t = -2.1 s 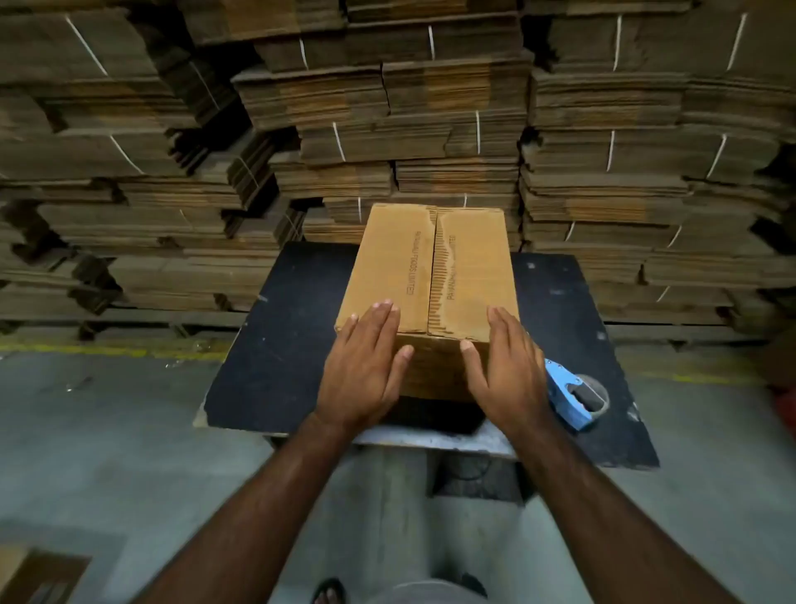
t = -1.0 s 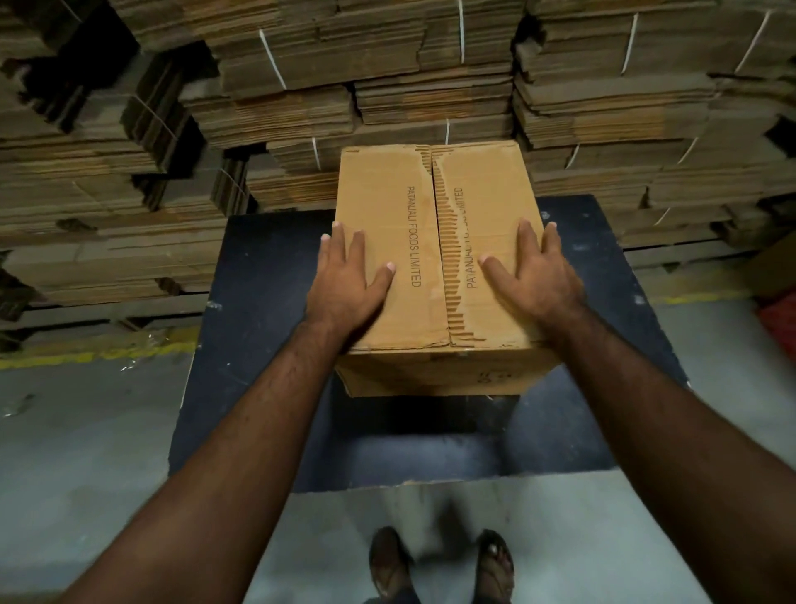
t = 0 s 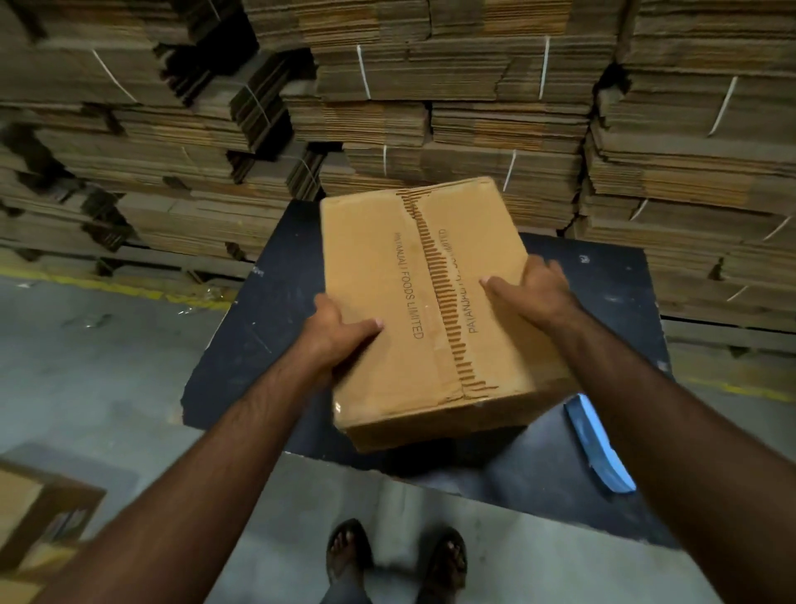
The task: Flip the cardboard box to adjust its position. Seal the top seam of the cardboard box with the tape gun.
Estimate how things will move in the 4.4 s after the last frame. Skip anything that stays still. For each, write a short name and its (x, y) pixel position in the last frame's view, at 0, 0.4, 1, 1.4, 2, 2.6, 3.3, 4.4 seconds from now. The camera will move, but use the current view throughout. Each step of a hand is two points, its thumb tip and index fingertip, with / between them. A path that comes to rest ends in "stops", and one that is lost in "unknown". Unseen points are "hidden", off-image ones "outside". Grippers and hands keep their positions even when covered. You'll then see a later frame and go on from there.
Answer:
brown cardboard box: (438, 311) (387, 307) (400, 308) (420, 309) (420, 317) (415, 323) stops
blue tape gun: (599, 443) (599, 443) (599, 443) (599, 443) (599, 443) (608, 437) (662, 291) (320, 242)
left hand: (383, 319)/(341, 298) (425, 416)/(408, 395) (323, 274)/(320, 240) (330, 281)/(309, 247) (329, 301)/(298, 269) (428, 342)/(403, 306) (449, 302)/(436, 301) (255, 212)/(258, 220)
right hand: (486, 278)/(522, 265) (401, 227)/(409, 201) (436, 290)/(486, 266) (519, 315)/(565, 295) (535, 325)/(570, 292) (589, 461)/(618, 444) (671, 311)/(686, 273) (285, 272)/(314, 216)

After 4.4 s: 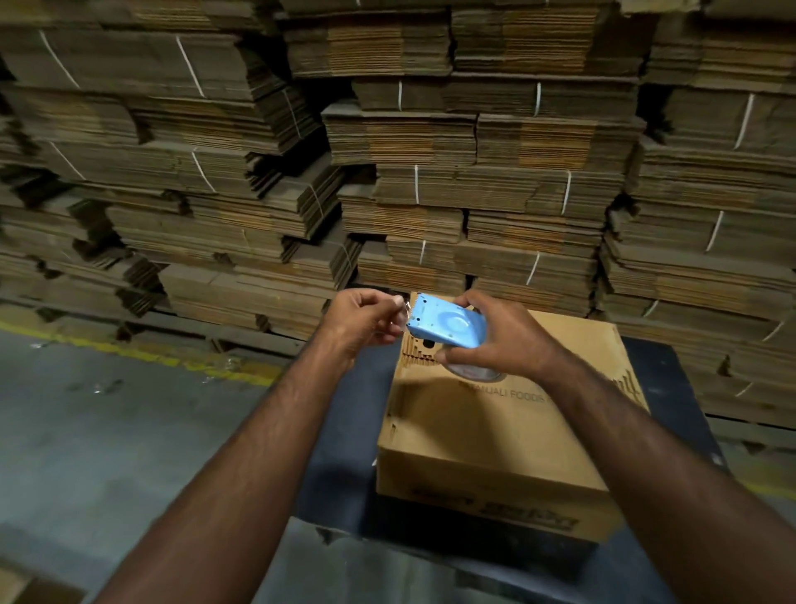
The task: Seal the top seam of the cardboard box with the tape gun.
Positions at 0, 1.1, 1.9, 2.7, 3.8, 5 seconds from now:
blue tape gun: (453, 330) (481, 343) (471, 351) (454, 353) (522, 370) (570, 381)
left hand: (399, 302)/(402, 309) (388, 339)/(387, 346) (412, 361)/(399, 335) (450, 393)/(410, 338) (489, 397)/(450, 344) (505, 401)/(463, 349)
right hand: (437, 356)/(454, 309) (470, 362)/(471, 325) (462, 371)/(462, 330) (447, 367)/(445, 327) (518, 378)/(494, 335) (559, 393)/(539, 345)

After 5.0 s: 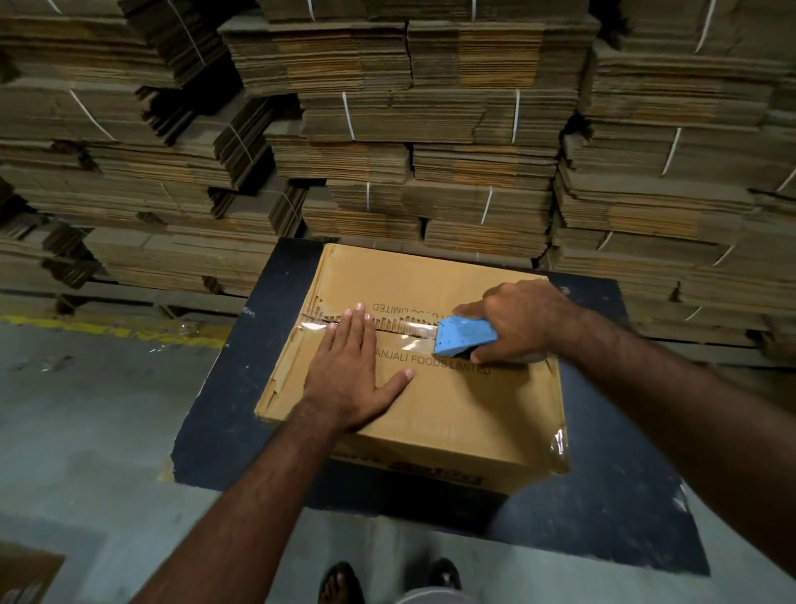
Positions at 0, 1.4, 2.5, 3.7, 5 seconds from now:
blue tape gun: (473, 339) (511, 335) (551, 337) (599, 355) (593, 360)
left hand: (406, 365)/(368, 310) (436, 371)/(406, 313) (481, 370)/(451, 315) (568, 387)/(518, 319) (403, 331)/(366, 294)
right hand: (464, 352)/(449, 300) (507, 346)/(481, 307) (545, 348)/(516, 314) (594, 369)/(562, 328) (588, 373)/(565, 330)

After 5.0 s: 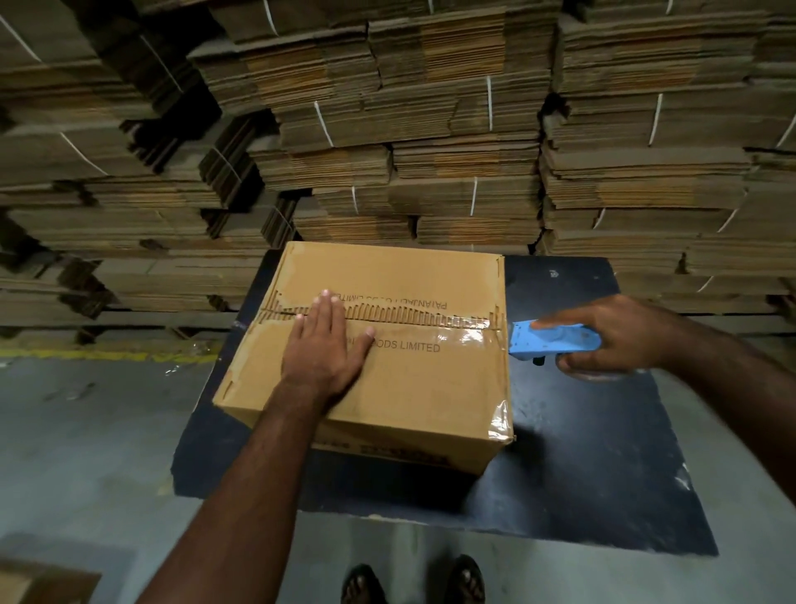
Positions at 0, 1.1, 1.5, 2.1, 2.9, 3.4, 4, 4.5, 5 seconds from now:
brown cardboard box: (376, 352) (376, 352) (376, 352) (376, 352) (376, 352) (376, 352) (376, 352) (365, 346) (361, 314)
blue tape gun: (560, 341) (562, 345) (596, 381) (556, 401) (533, 430) stops
left hand: (369, 329)/(334, 296) (529, 370)/(499, 316) (521, 369)/(512, 317) (546, 379)/(531, 354) (517, 400)/(499, 342) (280, 357)/(274, 325) (268, 319)/(269, 315) (318, 408)/(316, 342) (283, 333)/(270, 340)
right hand: (558, 355)/(534, 314) (562, 358)/(539, 317) (588, 392)/(570, 361) (531, 427)/(533, 390) (497, 324)/(508, 300) (314, 375)/(318, 345) (259, 372)/(281, 342) (344, 289)/(367, 250) (411, 262)/(454, 246)

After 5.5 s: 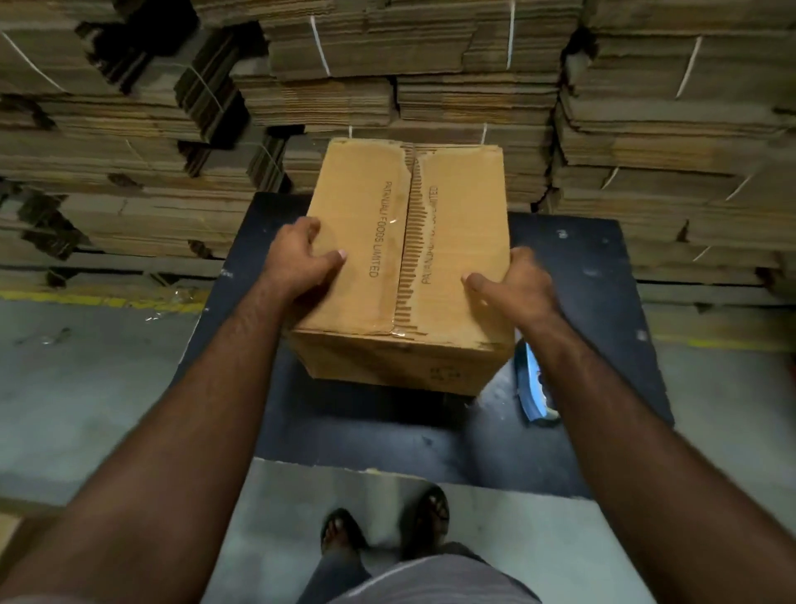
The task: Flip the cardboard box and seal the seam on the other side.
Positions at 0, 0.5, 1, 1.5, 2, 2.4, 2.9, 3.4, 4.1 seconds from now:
brown cardboard box: (407, 262) (402, 269) (409, 290) stops
blue tape gun: (536, 384) (536, 384) (539, 386) (541, 369) (631, 295) (470, 335) (442, 337) (466, 315) (380, 371)
left hand: (342, 250)/(314, 218) (329, 299)/(302, 262) (333, 317)/(308, 277) (334, 322)/(304, 284) (513, 227)/(539, 251) (425, 283)/(444, 303) (396, 306)/(413, 316) (403, 276)/(408, 288) (254, 344)/(253, 356)
right hand: (467, 270)/(506, 258) (476, 304)/(507, 271) (536, 356)/(543, 361) (535, 383)/(558, 357) (596, 343)/(646, 242) (462, 392)/(477, 304) (443, 390)/(444, 304) (466, 362)/(471, 280) (380, 409)/(366, 328)

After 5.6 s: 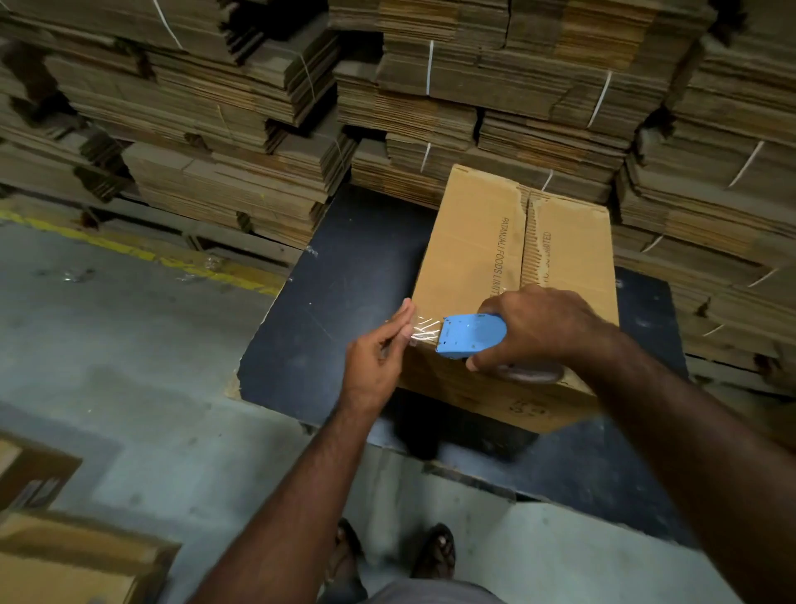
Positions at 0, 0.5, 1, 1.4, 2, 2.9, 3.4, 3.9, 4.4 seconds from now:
blue tape gun: (480, 339) (480, 339) (479, 341) (490, 342) (531, 347) (563, 353) (552, 345) (606, 366) (622, 372)
left hand: (408, 330)/(408, 305) (372, 350)/(379, 307) (415, 344)/(432, 308) (404, 347)/(432, 314) (460, 349)/(463, 312) (441, 354)/(469, 316) (493, 367)/(498, 325) (478, 378)/(494, 321) (508, 401)/(535, 340)
right hand: (465, 362)/(479, 318) (466, 367)/(479, 320) (466, 370)/(470, 315) (477, 364)/(474, 314) (519, 366)/(512, 318) (552, 373)/(543, 324) (545, 366)/(537, 314) (595, 387)/(580, 330) (611, 385)/(590, 329)

